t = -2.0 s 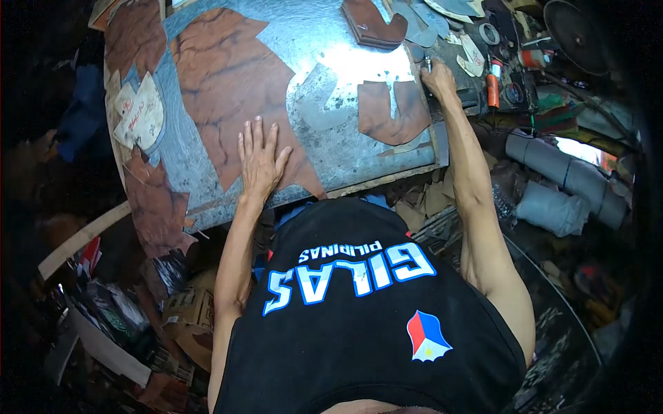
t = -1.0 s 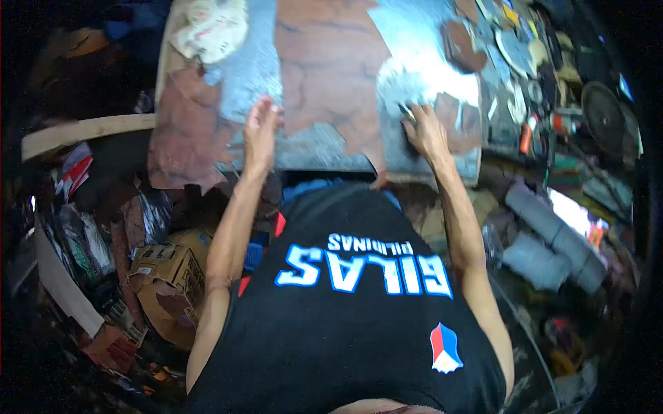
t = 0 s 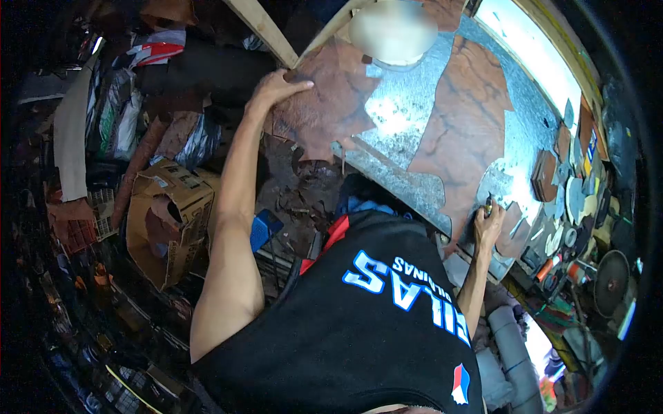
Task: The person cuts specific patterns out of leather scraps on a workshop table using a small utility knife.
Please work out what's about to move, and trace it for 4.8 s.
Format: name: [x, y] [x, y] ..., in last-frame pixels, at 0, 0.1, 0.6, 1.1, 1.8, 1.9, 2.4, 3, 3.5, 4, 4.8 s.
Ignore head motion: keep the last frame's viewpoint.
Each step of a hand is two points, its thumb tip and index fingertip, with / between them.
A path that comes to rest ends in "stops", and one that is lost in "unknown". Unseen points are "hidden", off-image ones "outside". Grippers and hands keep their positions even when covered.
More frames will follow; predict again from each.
small utility knife with brass end: [488, 207] [488, 206] [489, 206] [485, 208] [489, 208] [490, 209] [492, 208] [484, 207] [483, 206] [481, 206] [563, 235]
jagged brown leather scrap: [326, 101] [326, 104] [322, 100] [363, 52] [321, 92] [321, 92] [321, 92] [349, 92] [359, 89] stops
left hand: [309, 85]/[282, 70] [307, 87]/[283, 79] [328, 51]/[336, 39] outside [322, 148]/[314, 151] [303, 132]/[303, 140] [301, 136]/[286, 120] [350, 135]/[330, 128] [365, 143]/[360, 125] [364, 210]/[363, 204] [487, 149]/[489, 128]
right hand: [483, 208]/[493, 198] [483, 208]/[493, 198] [482, 208]/[492, 198] [479, 208]/[491, 198] [481, 208]/[491, 198] [482, 207]/[492, 198] [484, 206]/[493, 199] [480, 212]/[493, 204] [478, 212]/[494, 204] [477, 214]/[493, 204] [564, 227]/[559, 225]

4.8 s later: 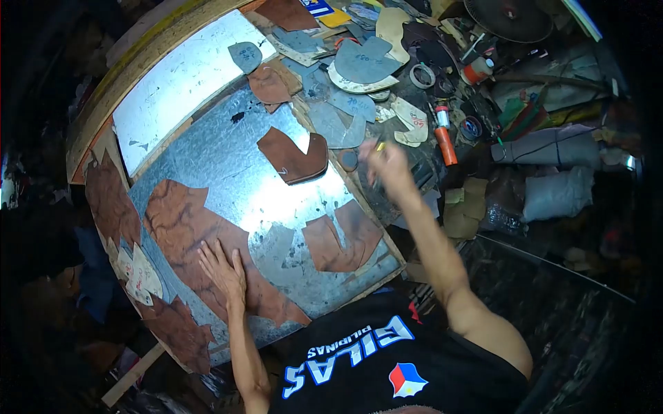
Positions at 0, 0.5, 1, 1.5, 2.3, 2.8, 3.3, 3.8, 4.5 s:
small utility knife with brass end: [379, 150] [402, 90] [435, 46] [418, 70] [408, 117] [378, 109] [400, 127] [424, 122] [420, 135]
stack of gray and white rounded templates: [363, 64] [362, 65] [393, 24] [379, 52] [381, 58] stops
small gray and tan template: [353, 105] [353, 105] [353, 105] [353, 105] [353, 105] [353, 102] [365, 108] [399, 107] [386, 137]
right hand: [365, 149]/[363, 151] [387, 68]/[392, 76] [426, 26]/[426, 29] [404, 52]/[406, 55] [401, 126]/[410, 119] [373, 116]/[382, 112] [381, 112]/[384, 114] [414, 122]/[417, 120] [406, 140]/[407, 129]

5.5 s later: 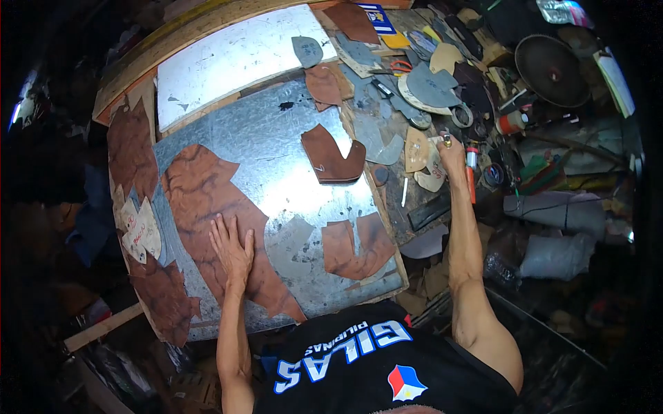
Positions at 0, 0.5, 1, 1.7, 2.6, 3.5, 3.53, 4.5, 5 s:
small utility knife with brass end: [446, 140] [394, 188] [291, 280] [296, 279] [298, 288] [295, 286] [295, 284] [300, 285] [328, 310]
stack of cream templates with red writing: [140, 230] [140, 230] [140, 230] [140, 230] [140, 230] [104, 219] [99, 214] [128, 212] [146, 227]
left hand: [249, 232]/[232, 217] [250, 232]/[233, 215] [251, 231]/[233, 215] [225, 219]/[209, 198] [200, 280]/[191, 268] [78, 220]/[76, 210] [72, 216]/[71, 207] [95, 220]/[99, 213] [225, 258]/[219, 243]
right hand: [439, 141]/[438, 131] [380, 169]/[374, 160] [281, 288]/[281, 283] [283, 279]/[285, 275] [283, 273]/[287, 268] [282, 273]/[286, 268] [283, 273]/[286, 267] [286, 275]/[288, 272] [317, 312]/[322, 303]

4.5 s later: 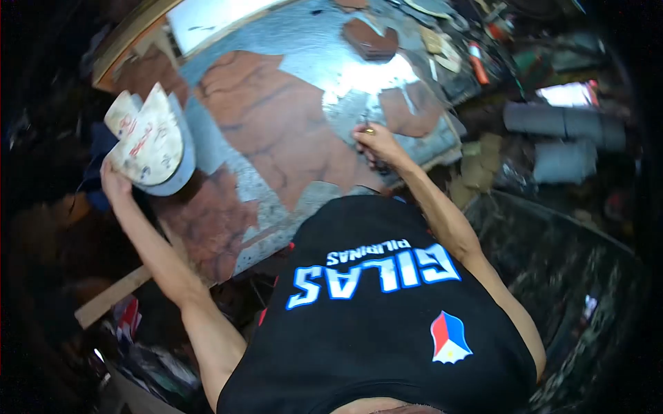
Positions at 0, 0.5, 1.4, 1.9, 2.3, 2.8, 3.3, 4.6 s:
small utility knife with brass end: [371, 145] [403, 169] [449, 157] [473, 151] [480, 184] [443, 174] [415, 147] [378, 169]
stack of cream templates with red writing: [150, 143] [194, 177] stops
curved gray metal template: hidden hidden hidden [452, 136] [462, 152] [411, 148] [376, 137] [336, 169]
left hand: [111, 157]/[115, 150] [288, 129]/[281, 114] [431, 135]/[432, 109] [430, 133]/[428, 106] [396, 122]/[385, 94] [376, 198]/[367, 169] [364, 208]/[354, 182] [345, 186]/[311, 176]
right hand: [356, 135]/[355, 136] [394, 170]/[394, 164] [451, 132]/[447, 129] [465, 139]/[463, 142] [475, 166]/[474, 161] [429, 160]/[429, 149] [399, 139]/[395, 129] [379, 172]/[359, 155]

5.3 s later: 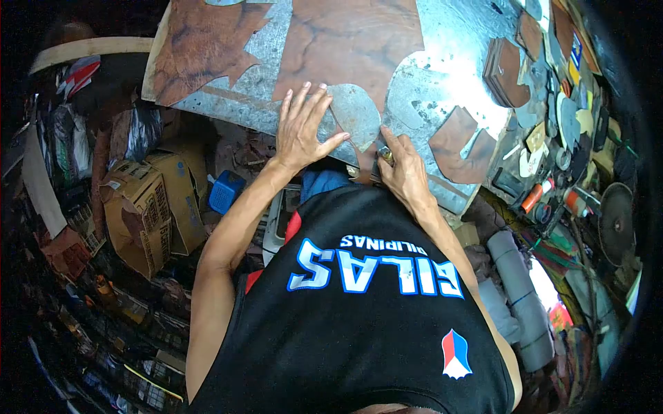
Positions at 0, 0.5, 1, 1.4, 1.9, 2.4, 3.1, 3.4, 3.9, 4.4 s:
small utility knife with brass end: [385, 154] [390, 153] [407, 167] [396, 170] [402, 179] [417, 207] [382, 183] [389, 163] [401, 123] [378, 144]
curved gray metal template: [355, 115] [356, 115] [366, 168] [367, 135] [381, 143] [409, 163] [337, 167] [371, 128] [365, 107] [361, 109]
left hand: [345, 136]/[329, 96] [345, 138]/[332, 103] [345, 161]/[348, 144] [351, 155]/[350, 144] [359, 164]/[356, 160] [346, 146]/[350, 116] [334, 136]/[343, 126] [336, 132]/[339, 128] [345, 113]/[356, 74] [345, 115]/[356, 77]
right hand: [384, 158]/[385, 128] [383, 153]/[386, 129] [396, 166]/[393, 156] [383, 162]/[388, 147] [391, 162]/[399, 152] [414, 185]/[423, 176] [381, 171]/[384, 156] [378, 151]/[392, 137] [387, 120]/[389, 111] [373, 147]/[385, 127]

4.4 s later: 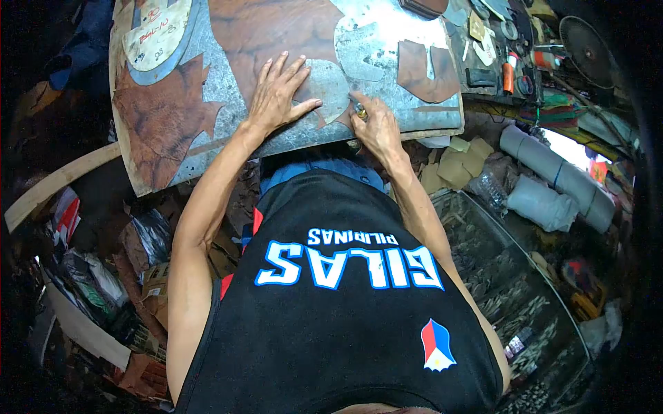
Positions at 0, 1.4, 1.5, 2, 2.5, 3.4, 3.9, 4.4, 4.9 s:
small utility knife with brass end: [358, 109] [383, 100] [398, 96] [322, 83] [312, 75] [313, 90] [318, 111] [326, 127] [355, 127]
left hand: [318, 102]/[307, 68] [318, 101]/[314, 66] [321, 97]/[322, 73] [358, 74]/[340, 79] [355, 76]/[343, 75] [353, 93]/[338, 77] [332, 93]/[333, 75] [327, 80]/[338, 70] [318, 92]/[325, 76]
right hand: [357, 113]/[355, 92] [375, 100]/[376, 93] [394, 97]/[393, 94] [320, 94]/[320, 81] [309, 79]/[310, 69] [314, 97]/[316, 87] [318, 115]/[320, 106] [330, 136]/[331, 122] [357, 134]/[358, 120]

